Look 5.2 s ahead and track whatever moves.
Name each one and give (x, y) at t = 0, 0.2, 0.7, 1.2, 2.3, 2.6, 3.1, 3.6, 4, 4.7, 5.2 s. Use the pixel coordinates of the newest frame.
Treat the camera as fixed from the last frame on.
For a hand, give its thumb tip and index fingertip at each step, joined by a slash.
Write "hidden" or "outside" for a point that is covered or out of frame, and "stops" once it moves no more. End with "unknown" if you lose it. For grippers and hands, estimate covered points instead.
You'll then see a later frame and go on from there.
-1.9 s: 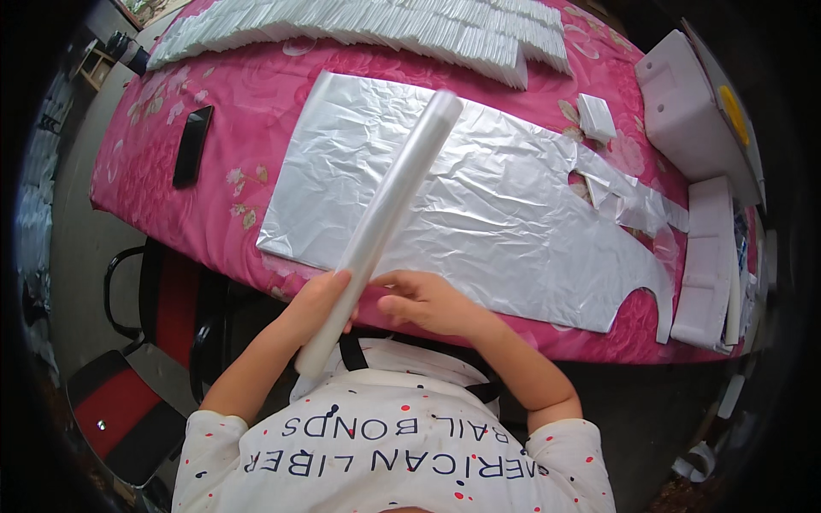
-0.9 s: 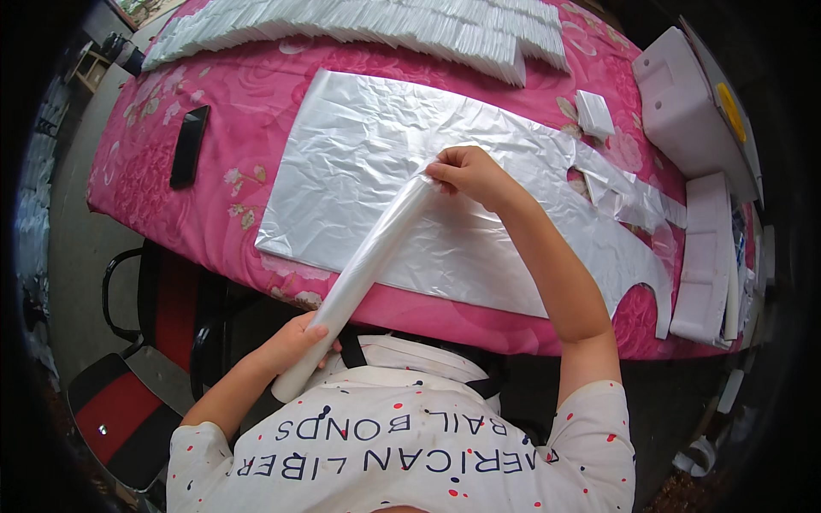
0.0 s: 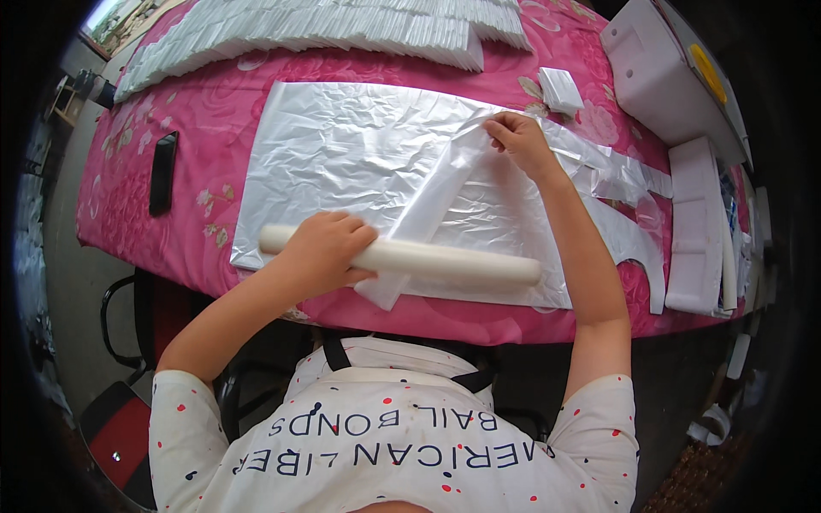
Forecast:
cream plastic tube: (402, 256) (421, 241) (421, 241) (456, 215) (447, 130) (444, 137) stops
translucent white plastic bag: (430, 208) (434, 197) (434, 192) (422, 200) (419, 227) (414, 235) (418, 234) (420, 239) (429, 185) (423, 249) (419, 242)
left hand: (373, 279)/(374, 243) (398, 307)/(419, 268) (399, 342)/(421, 279) (410, 350)/(426, 286) (401, 333)/(434, 310) (389, 338)/(411, 318) (387, 323)/(410, 300) (396, 265)/(407, 228) (416, 251)/(418, 202) (394, 264)/(401, 222) (390, 279)/(410, 265)
right hand: (486, 124)/(484, 128) (472, 125)/(471, 130) (492, 107)/(488, 109) (468, 231)/(473, 198) (452, 146)/(449, 114) (449, 229)/(426, 200) (434, 266)/(416, 245) (440, 252)/(431, 238) (435, 213)/(443, 228) (445, 265)/(440, 249) (436, 276)/(422, 258)

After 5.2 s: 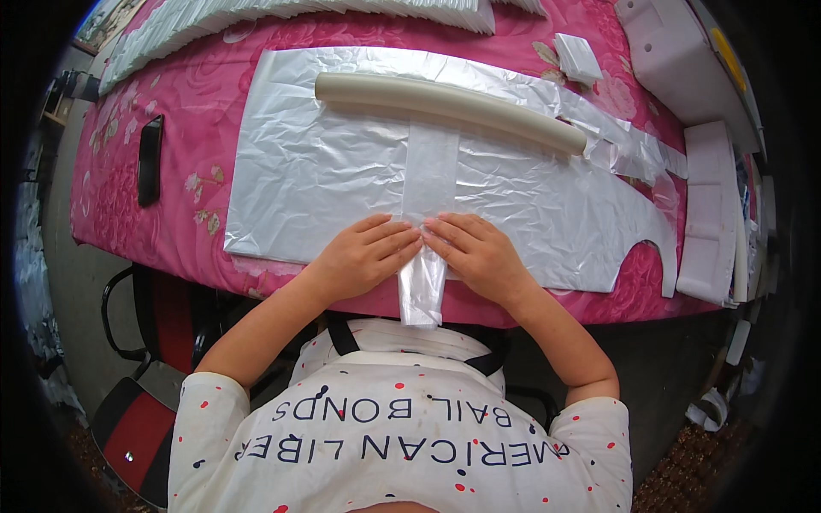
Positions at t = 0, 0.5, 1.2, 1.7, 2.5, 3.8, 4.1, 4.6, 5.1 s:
translucent white plastic bag: (427, 218) (430, 177) (436, 167) (435, 165) (424, 222) (433, 204) (431, 198) (423, 209) (362, 311)
left hand: (397, 259)/(418, 243) (394, 201)/(388, 166) (455, 249)/(435, 179) (425, 221)/(431, 167) (397, 267)/(424, 243) (428, 233)/(422, 171) (452, 239)/(420, 164) (444, 262)/(416, 176) (356, 325)/(378, 288)
right hand: (446, 254)/(431, 235) (443, 203)/(448, 216) (442, 188)/(451, 210) (455, 210)/(443, 174) (452, 252)/(438, 239) (436, 201)/(447, 222) (438, 202)/(447, 221) (468, 245)/(474, 240) (389, 299)/(374, 271)

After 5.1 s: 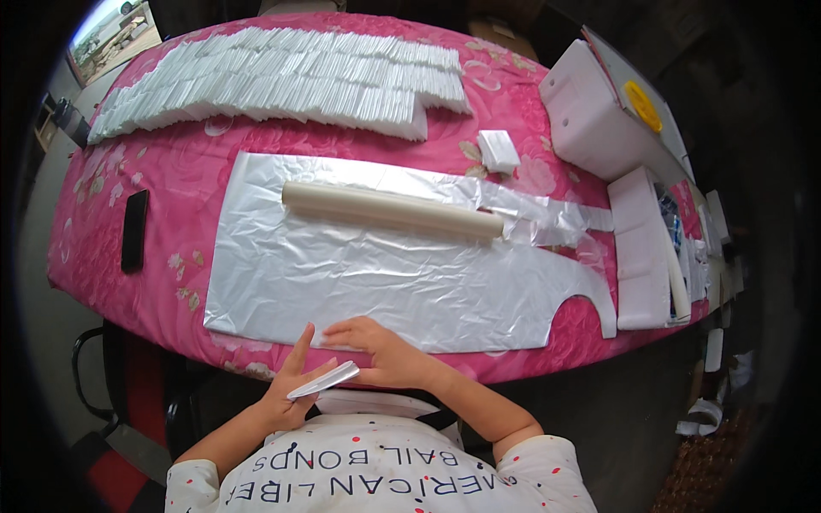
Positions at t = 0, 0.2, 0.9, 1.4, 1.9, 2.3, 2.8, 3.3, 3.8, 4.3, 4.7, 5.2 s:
cream plastic tube: (394, 210) (394, 210) (394, 210) (390, 242) (438, 287) (453, 295) (455, 297) (449, 298) (458, 304) stops
translucent white plastic bag: (325, 380) (347, 326) (494, 148) (477, 151) stops
translucent white plastic bag: (385, 267) (385, 267) (385, 267) (385, 267) (385, 267) (405, 264) (402, 271) (363, 264) (369, 260) (371, 259) (375, 258) (363, 256)
left hand: (320, 391)/(336, 361) (323, 364)/(312, 313) (328, 359)/(323, 315) (371, 346)/(371, 297) (443, 343)/(448, 296) (454, 354)/(465, 314) (445, 324)/(444, 304) (240, 266)/(239, 249) (434, 310)/(442, 271) stops
right hand: (346, 370)/(332, 347) (380, 316)/(369, 303) (502, 171)/(502, 153) (441, 311)/(450, 284) (545, 296)/(548, 277) (602, 306)/(606, 302) (430, 350)/(435, 340) (431, 384)/(456, 379) (437, 390)/(453, 382) (461, 214)/(455, 223) (568, 186)/(558, 175) (332, 190)/(329, 172)

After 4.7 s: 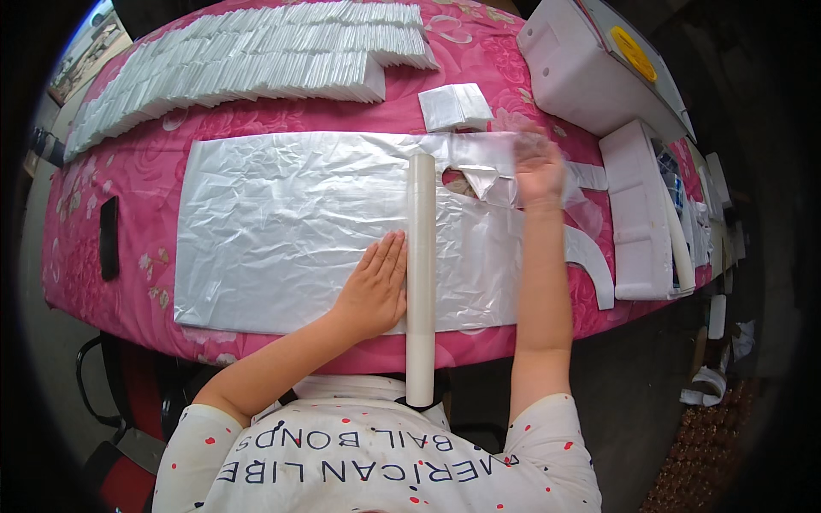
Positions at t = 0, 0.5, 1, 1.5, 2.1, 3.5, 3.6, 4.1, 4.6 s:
cream plastic tube: (421, 277) (421, 277) (421, 277) (421, 278) (313, 272) (262, 245) (268, 258) (278, 321) (274, 327)
translucent white plastic bag: (349, 231) (338, 230) (318, 227) (316, 231) (340, 224) (311, 187) (309, 204) (311, 284) (309, 289)
left hand: (400, 290)/(403, 244) (401, 289)/(403, 246) (410, 285)/(407, 240) (391, 158)/(407, 163) (255, 181)/(266, 170) (252, 336)/(256, 306) (260, 329)/(267, 318) (249, 382)/(280, 386) (243, 382)/(280, 387)
right hand: (551, 140)/(538, 128) (276, 166)/(274, 148) (230, 271)/(231, 229) (428, 309)/(427, 274) (247, 357)/(229, 330) (233, 226)/(254, 207) (242, 234)/(264, 218) (378, 161)/(371, 164) (329, 213)/(339, 213)

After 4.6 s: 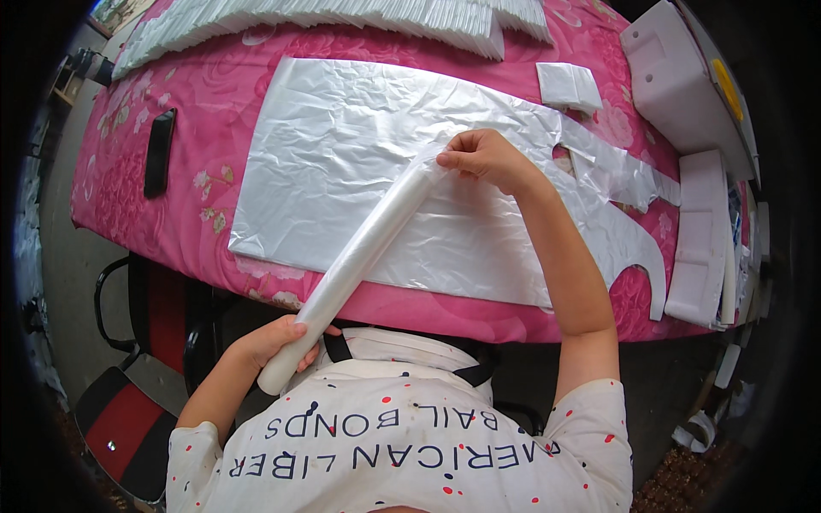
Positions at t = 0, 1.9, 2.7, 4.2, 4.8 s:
cream plastic tube: (349, 269) (419, 227) (431, 224) (461, 124) (461, 124)
translucent white plastic bag: (375, 235) (447, 184) (433, 182) (425, 218) (425, 225)
left hand: (303, 326)/(336, 335) (393, 284)/(420, 249) (429, 342)/(443, 287) (388, 328)/(413, 312) (384, 317)/(398, 311)
right hand: (437, 159)/(443, 162) (494, 118)/(491, 122) (455, 244)/(452, 206) (457, 267)/(418, 240) (456, 270)/(420, 233)

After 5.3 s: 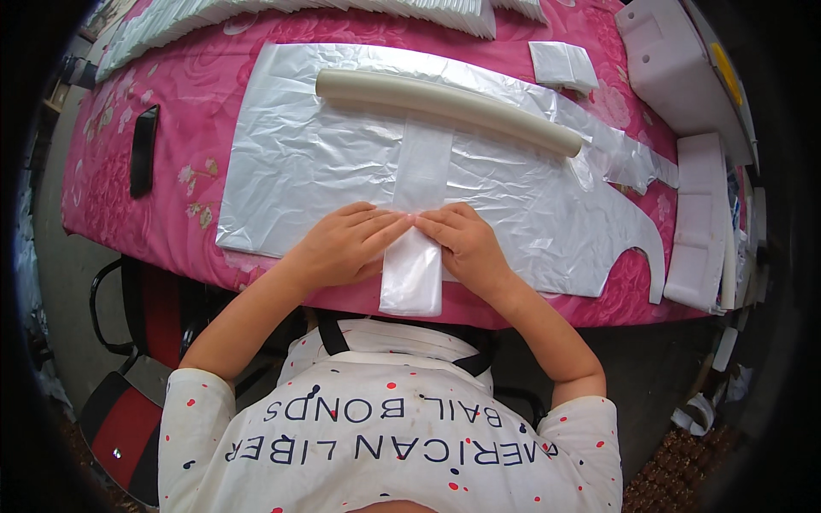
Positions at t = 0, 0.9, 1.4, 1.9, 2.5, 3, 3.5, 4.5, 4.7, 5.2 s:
translucent white plastic bag: (418, 212) (428, 165) (429, 166) (412, 214) (413, 184) (423, 185) (417, 182) (394, 236) (586, 94) (617, 99)
left hand: (373, 254)/(410, 217) (424, 240)/(417, 181) (404, 202)/(417, 170) (375, 261)/(406, 230) (388, 190)/(368, 145) (449, 236)/(426, 154) (435, 231)/(403, 149) (330, 301)/(327, 277) (334, 299)/(334, 271) (345, 291)/(348, 267)
right hand: (432, 241)/(415, 221) (437, 198)/(445, 196) (455, 187)/(433, 164) (434, 243)/(419, 231) (433, 191)/(438, 208) (434, 192)/(442, 210) (444, 209)/(456, 189) (403, 235)/(405, 228) (598, 99)/(594, 96) (567, 93)/(579, 76)

